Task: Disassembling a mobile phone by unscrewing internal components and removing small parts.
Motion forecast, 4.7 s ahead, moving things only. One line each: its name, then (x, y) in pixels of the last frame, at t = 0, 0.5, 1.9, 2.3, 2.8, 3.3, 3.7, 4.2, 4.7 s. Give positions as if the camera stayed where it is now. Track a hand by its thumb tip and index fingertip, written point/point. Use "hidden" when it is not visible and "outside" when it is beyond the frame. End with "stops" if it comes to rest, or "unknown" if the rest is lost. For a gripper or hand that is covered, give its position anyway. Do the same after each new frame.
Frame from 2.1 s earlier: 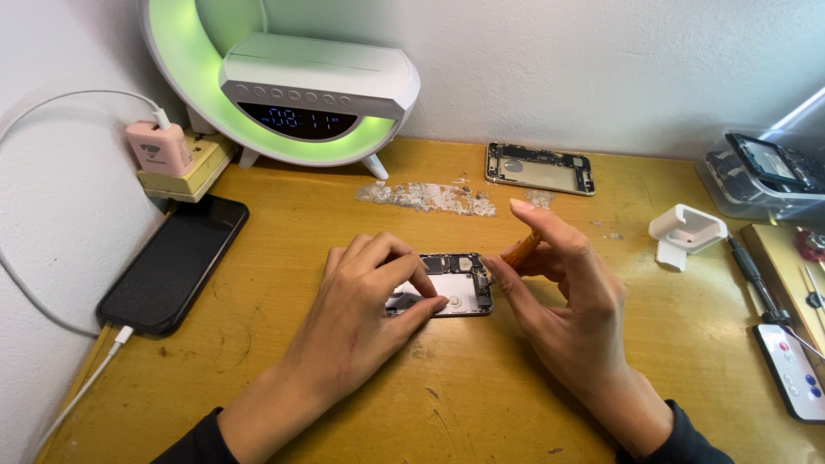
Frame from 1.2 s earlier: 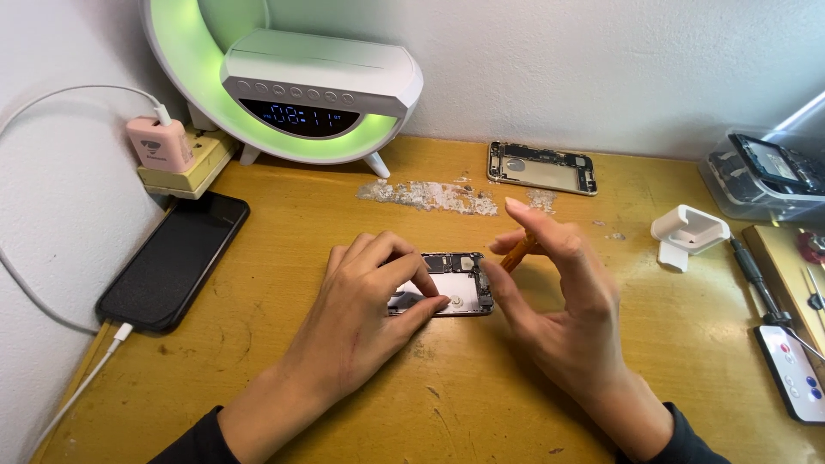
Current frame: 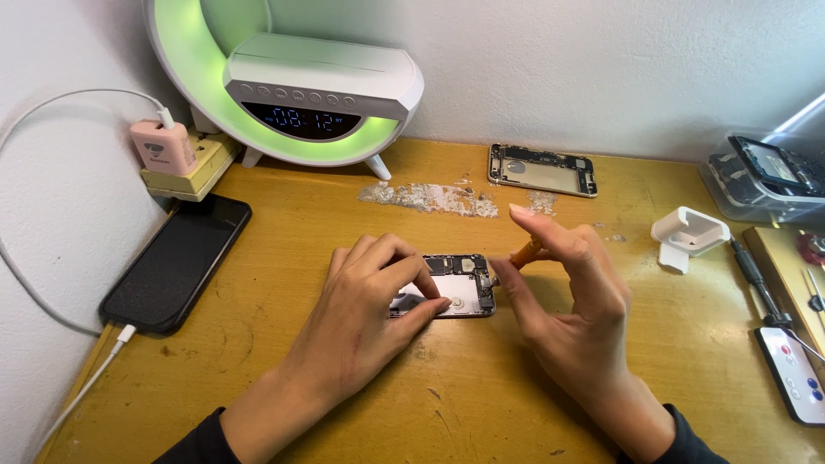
orange precision screwdriver: (521, 256) (520, 257) (527, 256) (516, 268) (539, 241) (531, 242) (519, 245) stops
left hand: (445, 308)/(428, 300) (446, 309)/(426, 301) (453, 316)/(441, 304) (460, 320)/(453, 307) (456, 317)/(446, 309) (455, 317)/(437, 308) (444, 303)/(428, 296) (443, 304)/(428, 297) (449, 306)/(435, 297)
right hand: (496, 260)/(522, 213) (517, 260)/(532, 201) (505, 271)/(557, 197) (487, 289)/(538, 214) (512, 254)/(559, 194) (504, 255)/(543, 196) (492, 256)/(519, 204) stops

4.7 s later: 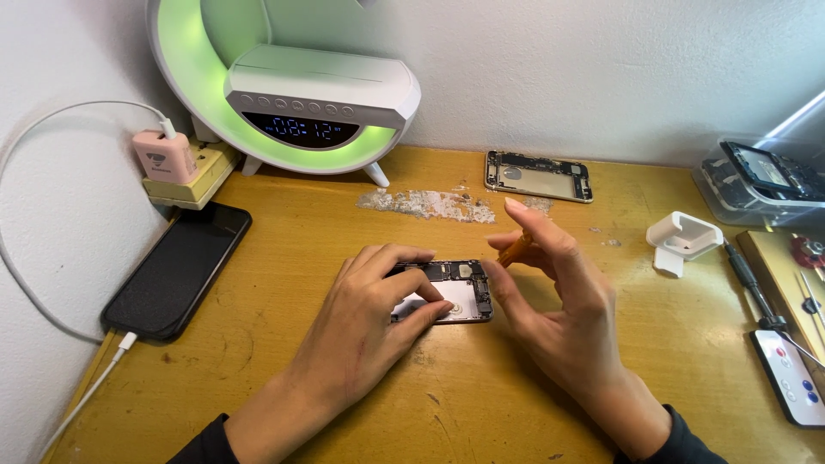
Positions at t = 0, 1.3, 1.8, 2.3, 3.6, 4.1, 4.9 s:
orange precision screwdriver: (512, 253) (530, 247) (511, 272) (525, 254) (525, 249) (582, 220) (608, 209)
left hand: (447, 311)/(433, 302) (446, 312)/(431, 305) (456, 323)/(449, 310) (447, 307)/(445, 301) (458, 314)/(448, 305) (506, 252)/(490, 246) (542, 243)/(530, 233)
right hand: (490, 267)/(516, 208) (505, 260)/(551, 196) (479, 291)/(532, 218) (503, 262)/(538, 205) (497, 263)/(532, 207) (559, 218)/(612, 174) (587, 199)/(641, 163)

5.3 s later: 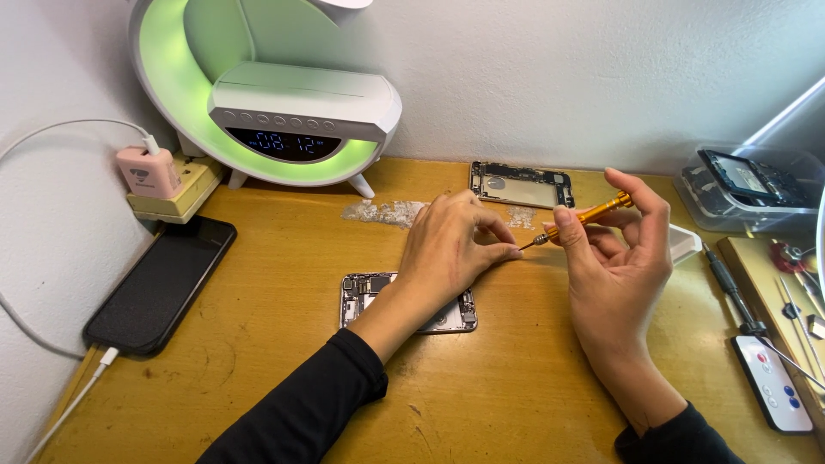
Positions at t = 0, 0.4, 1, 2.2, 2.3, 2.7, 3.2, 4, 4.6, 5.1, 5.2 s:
orange precision screwdriver: (581, 218) (582, 219) (508, 264) (492, 277) (496, 273) (491, 273) (491, 276) (507, 269) (501, 273) (504, 273) (515, 262)
left hand: (524, 253)/(510, 244) (516, 235)/(508, 233) (460, 345)/(432, 267) (459, 344)/(438, 281) (459, 345)/(438, 279) (457, 346)/(439, 280) (458, 344)/(439, 280) (456, 332)/(446, 300) (459, 336)/(450, 303) (457, 327)/(448, 316) (452, 327)/(443, 318)
right hand: (561, 211)/(611, 175) (562, 212)/(611, 175) (480, 274)/(527, 210) (466, 285)/(484, 237) (480, 284)/(492, 225) (486, 288)/(491, 226) (466, 287)/(485, 232) (483, 278)/(513, 218) (481, 278)/(503, 225) (483, 282)/(521, 218) (496, 270)/(537, 204)

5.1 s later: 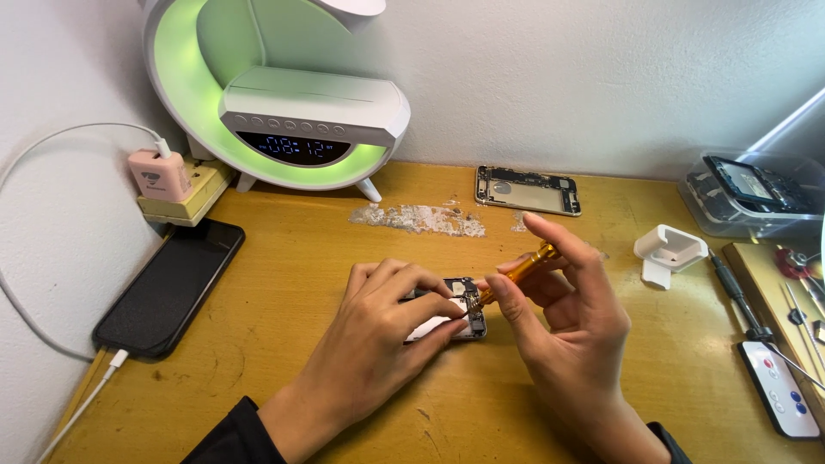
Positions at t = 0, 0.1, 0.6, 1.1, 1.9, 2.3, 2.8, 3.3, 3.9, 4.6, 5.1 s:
orange precision screwdriver: (513, 276) (524, 265) (547, 225) (524, 219) (581, 235) (584, 236) (574, 246) (527, 258) (542, 247) (540, 247) (600, 222)
left hand: (465, 329)/(456, 319) (461, 329)/(451, 320) (461, 330)/(446, 322) (463, 328)/(449, 320) (525, 286)/(515, 279) (530, 262)/(518, 256) (506, 275)/(486, 260) (483, 325)/(471, 300) (473, 302)/(468, 296) (474, 299)/(464, 296) (509, 272)/(500, 270)
right hand: (492, 285)/(530, 222) (505, 273)/(546, 208) (540, 232)/(541, 192) (513, 222)/(515, 182) (579, 206)/(596, 182) (592, 202)/(610, 172) (585, 214)/(599, 178) (527, 246)/(551, 207) (542, 230)/(564, 196) (543, 228)/(566, 195) (620, 195)/(633, 189)

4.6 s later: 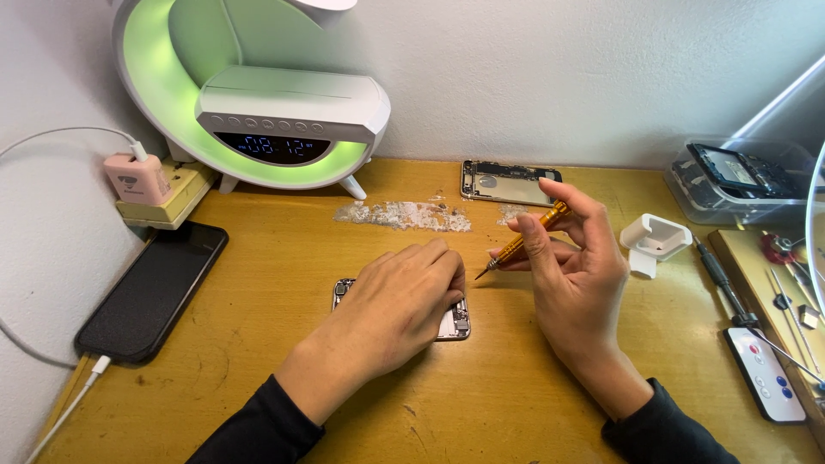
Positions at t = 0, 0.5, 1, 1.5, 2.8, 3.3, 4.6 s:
orange precision screwdriver: (522, 240) (583, 213) (586, 211) (583, 211) (493, 283) (491, 295) (501, 282)
left hand: (460, 294)/(449, 292) (494, 266)/(485, 264) (519, 252)/(510, 247) (513, 247)/(509, 241) (425, 291)/(423, 279) (427, 291)/(424, 279) (431, 297)/(432, 283)
right hand: (525, 221)/(546, 186) (602, 185)/(616, 179) (607, 181)/(619, 177) (604, 181)/(617, 171) (472, 287)/(493, 240) (459, 303)/(491, 257) (479, 299)/(510, 236)

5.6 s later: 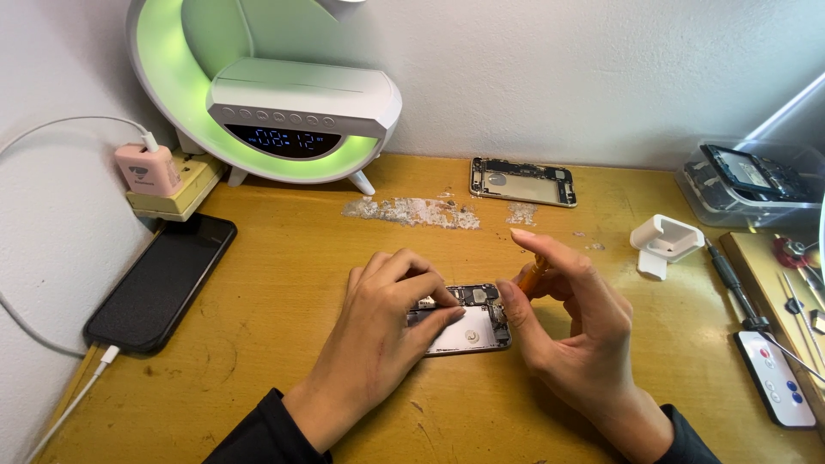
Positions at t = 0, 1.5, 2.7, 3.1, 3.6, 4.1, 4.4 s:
orange precision screwdriver: (526, 280) (523, 298) (536, 295) (533, 298) (528, 310) (524, 315) (521, 313)
left hand: (462, 319)/(452, 314) (461, 315)/(448, 311) (485, 341)/(478, 332) (478, 334)/(468, 327) (477, 338)/(452, 328) (481, 335)/(453, 330) (482, 333)/(453, 331)
right hand: (506, 286)/(521, 238) (507, 309)/(517, 255) (510, 308)/(560, 238) (510, 305)/(537, 247) (492, 314)/(524, 271) (488, 322)/(514, 277) (485, 326)/(511, 270)

